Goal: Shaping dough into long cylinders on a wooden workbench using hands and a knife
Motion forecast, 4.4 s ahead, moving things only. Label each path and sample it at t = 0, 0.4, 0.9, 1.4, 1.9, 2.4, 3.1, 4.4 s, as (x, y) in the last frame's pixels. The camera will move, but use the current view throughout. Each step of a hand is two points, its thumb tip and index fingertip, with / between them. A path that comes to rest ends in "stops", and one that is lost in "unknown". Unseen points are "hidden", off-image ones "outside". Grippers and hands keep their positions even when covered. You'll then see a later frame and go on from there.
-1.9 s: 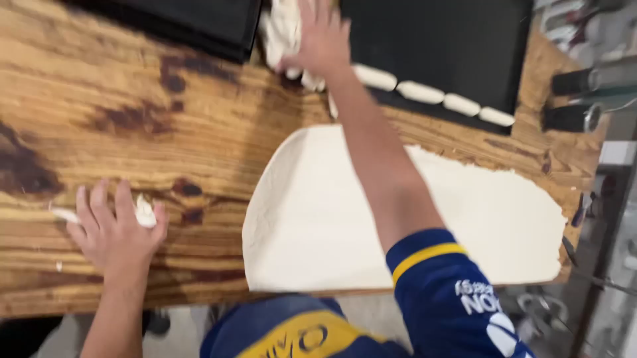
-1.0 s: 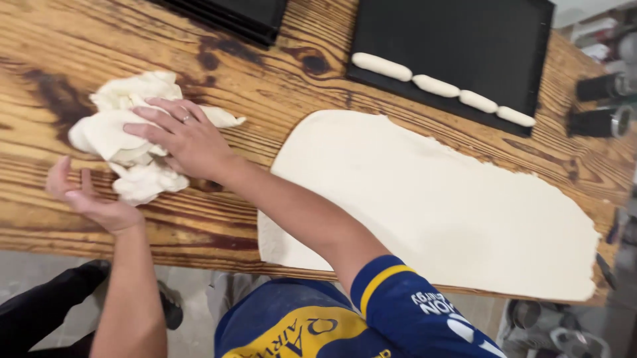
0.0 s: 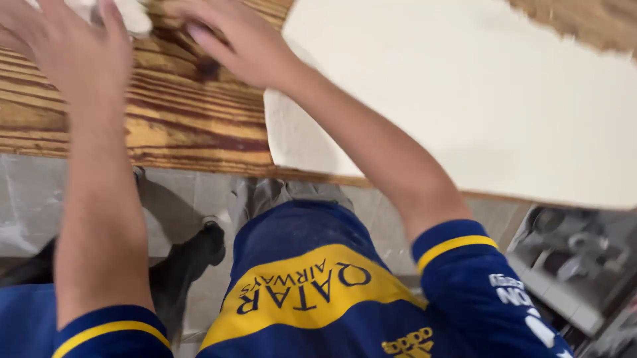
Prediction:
pile of dough scraps: outside (139, 53) (139, 53) (139, 53) (139, 53) hidden hidden hidden
long dough rope: hidden hidden hidden (320, 158) (347, 151) (369, 152) (405, 159) (501, 174)

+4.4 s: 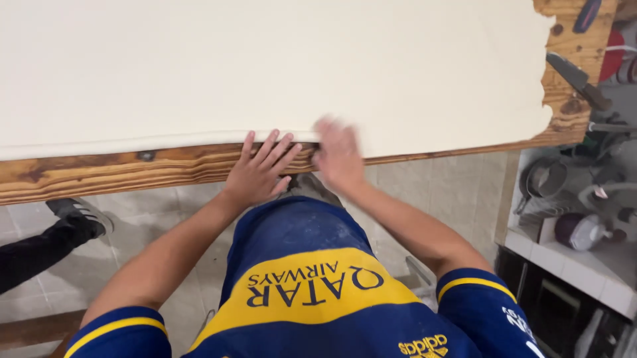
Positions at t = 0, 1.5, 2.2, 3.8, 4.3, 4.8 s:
long dough rope: (169, 141) (349, 129) (399, 123) (250, 72) stops
left hand: (291, 174)/(300, 143) (423, 158)/(447, 130) (472, 142)/(493, 113) (347, 148)/(331, 128) (234, 183)/(200, 192) (7, 171)/outside
right hand: (316, 147)/(320, 117) (442, 138)/(453, 108) (493, 114)/(514, 86) unknown

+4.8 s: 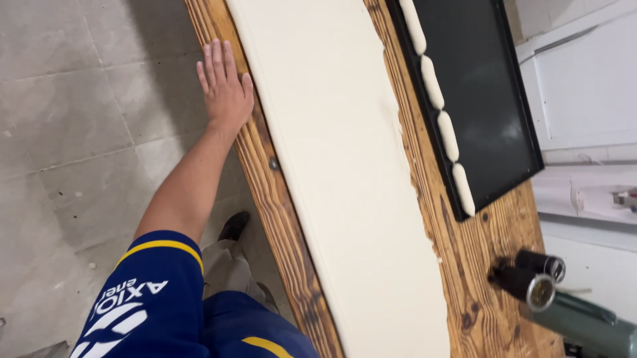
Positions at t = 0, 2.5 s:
left hand: (245, 72)/(225, 43) (265, 118)/(266, 100)
right hand: (425, 330)/(436, 317) (338, 256)/(326, 226)

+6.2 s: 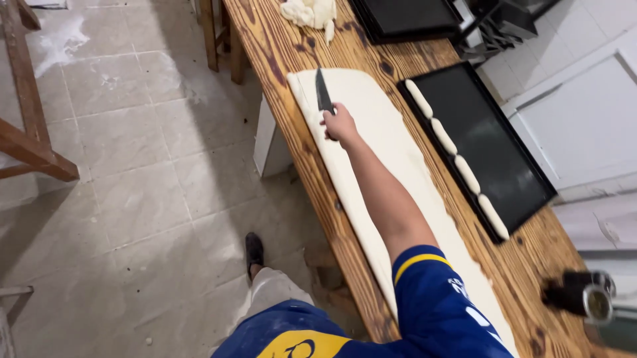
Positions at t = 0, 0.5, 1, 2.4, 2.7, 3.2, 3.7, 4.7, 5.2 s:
kitchen knife: (324, 97) outside (274, 107) outside outside outside outside outside outside
right hand: (326, 111)/(330, 106) (317, 17)/(320, 6) (272, 140)/(277, 138) outside outside outside outside outside outside

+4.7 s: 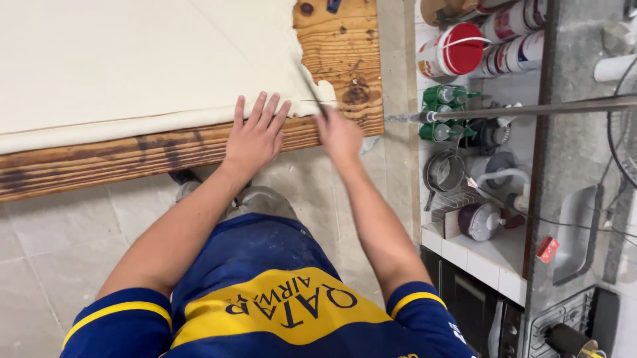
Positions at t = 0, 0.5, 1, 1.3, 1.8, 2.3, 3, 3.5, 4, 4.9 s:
kitchen knife: (314, 92) (354, 83) (306, 47) (276, 51) (284, 64) stops
long dough rope: (149, 124) (149, 124) (149, 124) (149, 124) (149, 124) (149, 124) (149, 124) (149, 124) (149, 124) outside
small flat dough offcut: (323, 94) (300, 78) (247, 61) (247, 61) (175, 45) outside outside hidden hidden hidden
left hand: (281, 135)/(289, 104) (249, 87)/(268, 77) (104, 214)/(124, 205) (49, 310)/(57, 298) outside outside outside unknown
right hand: (317, 115)/(325, 111) (334, 105)/(363, 75) (330, 71)/(334, 50) (290, 61)/(305, 48) (164, 47)/(166, 32) outside outside unknown

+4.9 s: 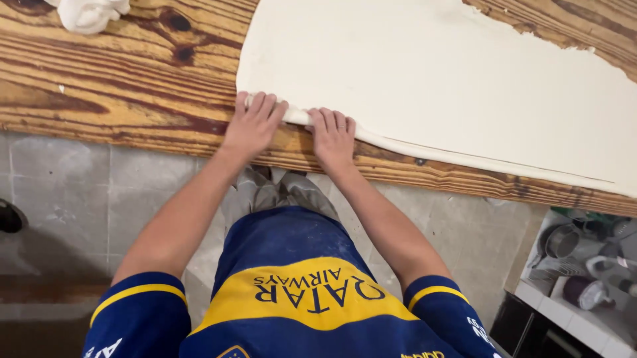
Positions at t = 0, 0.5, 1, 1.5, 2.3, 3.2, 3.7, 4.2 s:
long dough rope: (418, 151) (417, 153) (426, 157) (428, 151) (458, 167) (518, 177) (530, 182) (541, 181)
left hand: (283, 122)/(284, 107) (302, 156)/(298, 121) (286, 153)/(286, 132) (364, 156)/(358, 142) (479, 181)/(476, 159) (551, 180)/(549, 170) (585, 193)/(585, 177) (605, 196)/(607, 186)
right hand: (307, 131)/(309, 114) (310, 152)/(314, 125) (371, 159)/(379, 138) (418, 162)/(421, 150) (491, 176)/(499, 162) (573, 187)/(575, 174) (597, 195)/(605, 181) (633, 204)/(634, 193)

